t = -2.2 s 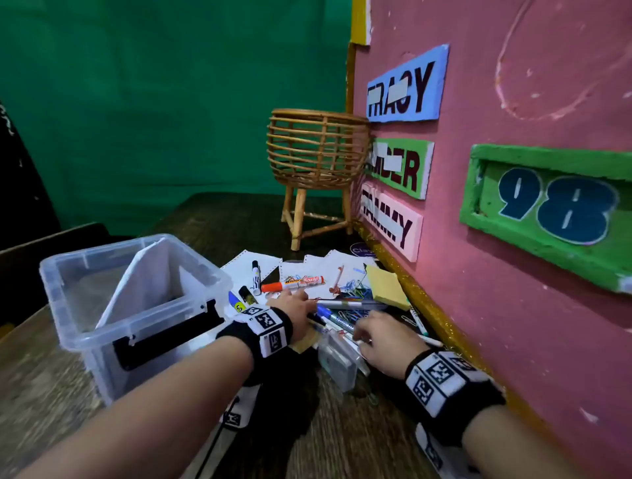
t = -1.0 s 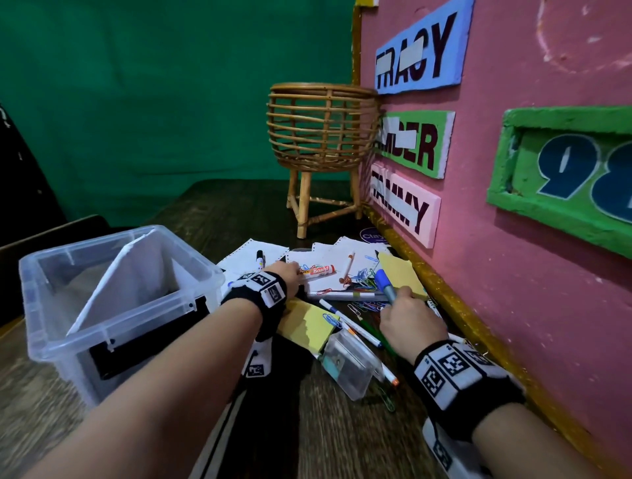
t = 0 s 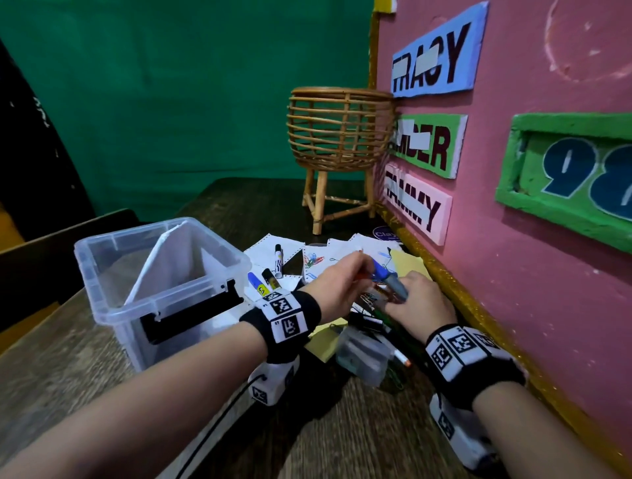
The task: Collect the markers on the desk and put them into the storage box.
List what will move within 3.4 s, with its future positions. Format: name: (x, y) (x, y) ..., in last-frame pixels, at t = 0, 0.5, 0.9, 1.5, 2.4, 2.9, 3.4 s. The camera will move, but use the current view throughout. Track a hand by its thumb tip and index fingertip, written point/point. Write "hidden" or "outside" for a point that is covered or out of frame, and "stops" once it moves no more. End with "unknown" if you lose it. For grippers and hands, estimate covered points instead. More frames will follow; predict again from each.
grey marker with blue cap: (390, 281) (397, 268) (398, 267) (400, 260) (402, 267) (404, 264) (394, 263)
white marker with red cap: (378, 269) (397, 253) (401, 252) (382, 242) (408, 253) (410, 249) (389, 227)
white marker with black cap: (278, 260) (278, 260) (298, 254) (406, 258) hidden hidden (369, 277)
yellow marker with blue cap: (260, 286) (260, 286) (260, 286) (260, 286) hidden hidden (335, 270)
left hand: (367, 276)/(369, 269) (311, 272)/(299, 256) (297, 271)/(289, 271) (375, 293)/(374, 296) (289, 295)/(275, 280) (263, 290)/(250, 280) (347, 299)/(329, 231)
right hand: (379, 300)/(392, 299) (399, 284)/(408, 283) (399, 283)/(409, 277) (379, 263)/(391, 281) (396, 280)/(412, 280) (394, 275)/(410, 278) (353, 276)/(373, 282)

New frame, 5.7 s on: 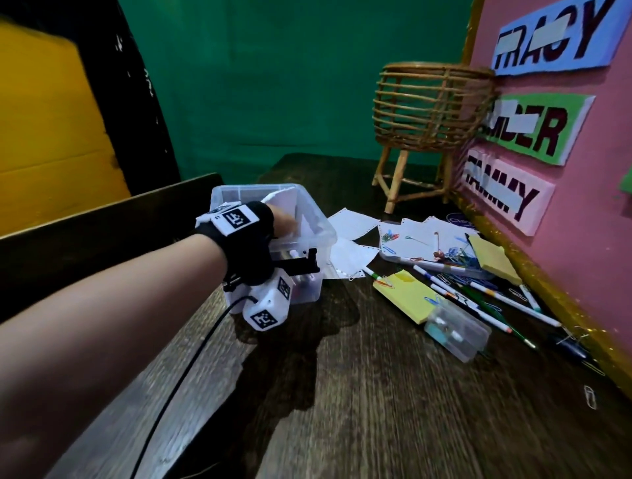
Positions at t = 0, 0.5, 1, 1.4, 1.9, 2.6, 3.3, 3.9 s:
bunch of thin white markers: (460, 298) (460, 298) (460, 298) (460, 298) (468, 295) (449, 284) (459, 269) (433, 240)

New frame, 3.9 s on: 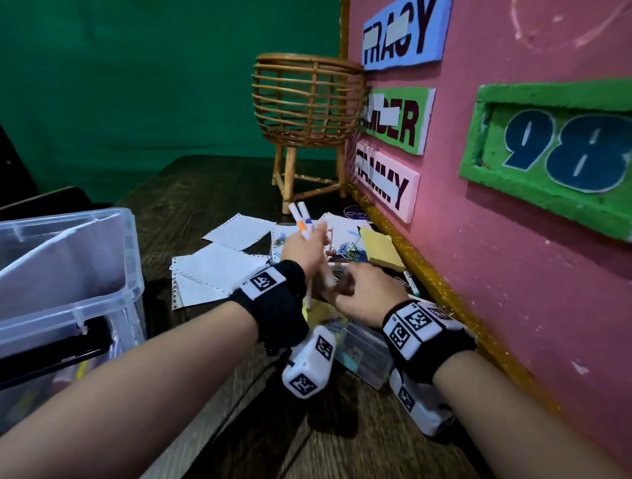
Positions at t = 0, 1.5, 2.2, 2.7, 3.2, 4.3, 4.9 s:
bunch of thin white markers: (310, 242) (317, 260) (320, 255) (322, 277) (322, 278) (334, 244) (305, 257)
thin white marker with teal band: (411, 283) hidden (392, 272) (394, 281) (390, 233) (346, 221) (375, 221)
left hand: (323, 219)/(330, 242) (318, 258)/(310, 250) (311, 261)/(309, 265) (319, 290)/(303, 280) (321, 287)/(304, 289) (347, 251)/(341, 263) (311, 263)/(298, 265)
right hand: (331, 290)/(345, 285) (391, 289)/(397, 285) (394, 283)/(397, 279) (382, 297)/(405, 297) (392, 254)/(395, 267) (356, 246)/(353, 251) (371, 245)/(378, 248)

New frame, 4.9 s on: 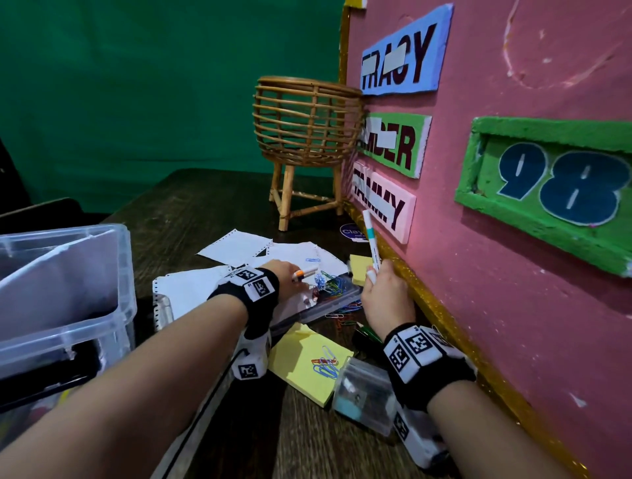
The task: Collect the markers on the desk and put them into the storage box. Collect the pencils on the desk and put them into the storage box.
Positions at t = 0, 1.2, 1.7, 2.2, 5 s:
bunch of thin white markers: (301, 276) (297, 277) (302, 286) (299, 256) hidden
thin white marker with teal band: (372, 243) (301, 280) (304, 302) (293, 263) hidden
left hand: (307, 283)/(294, 284) (320, 259)/(316, 290) (328, 278)/(324, 301) (317, 255)/(322, 249) unknown
right hand: (368, 267)/(375, 270) (330, 233)/(305, 262) (339, 250)/(272, 294) (278, 346)/(291, 343) unknown

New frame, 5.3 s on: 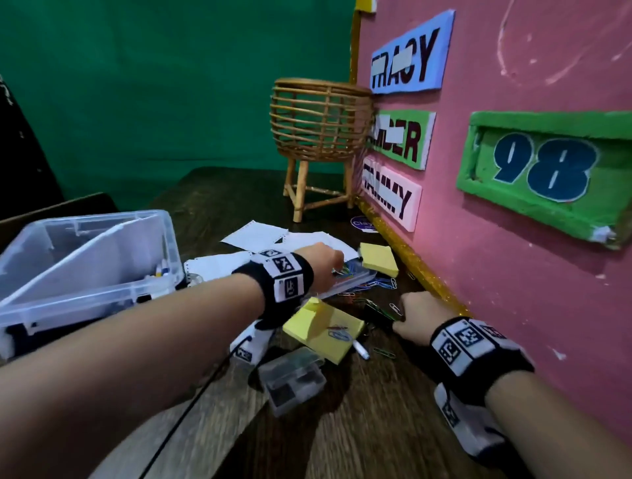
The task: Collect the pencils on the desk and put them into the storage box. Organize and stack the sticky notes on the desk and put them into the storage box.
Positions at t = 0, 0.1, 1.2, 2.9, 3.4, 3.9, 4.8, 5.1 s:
large yellow sticky note pad: (323, 329) (323, 329) (323, 329) (323, 329) (323, 329) (323, 329) (346, 314) (360, 297)
left hand: (336, 272)/(340, 266) (336, 271)/(339, 262) (363, 272)/(357, 266) unknown
right hand: (394, 324)/(400, 316) (395, 328)/(401, 323) (393, 297)/(394, 299) unknown

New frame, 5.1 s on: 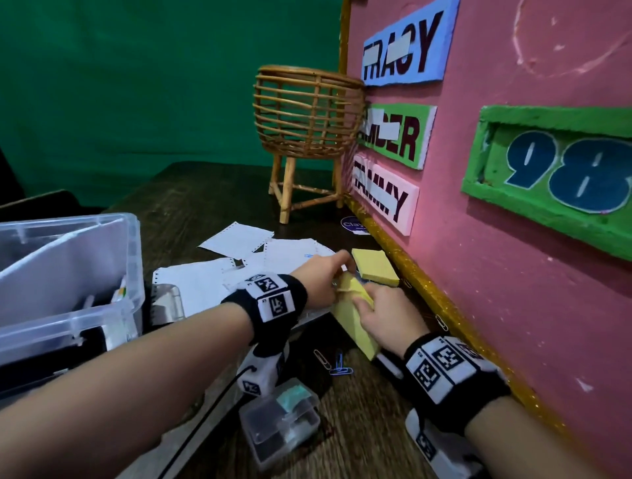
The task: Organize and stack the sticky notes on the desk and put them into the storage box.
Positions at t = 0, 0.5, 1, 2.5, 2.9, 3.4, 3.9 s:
large yellow sticky note pad: (355, 314) (413, 270) (422, 267) (308, 337) (242, 359) (139, 445) (161, 465)
small yellow sticky note pad: (374, 267) (375, 264) (375, 258) (162, 381) outside outside outside
left hand: (338, 288)/(351, 268) (370, 287)/(381, 276) (365, 282)/(365, 266) (145, 355)/(150, 340) (143, 473)/(157, 420) (155, 427)/(165, 390) outside/(170, 393)
right hand: (352, 293)/(356, 295) (398, 292)/(402, 266) (395, 292)/(414, 261) (330, 330)/(317, 311) (242, 341)/(239, 340) (165, 411)/(176, 371) (202, 414)/(200, 403)

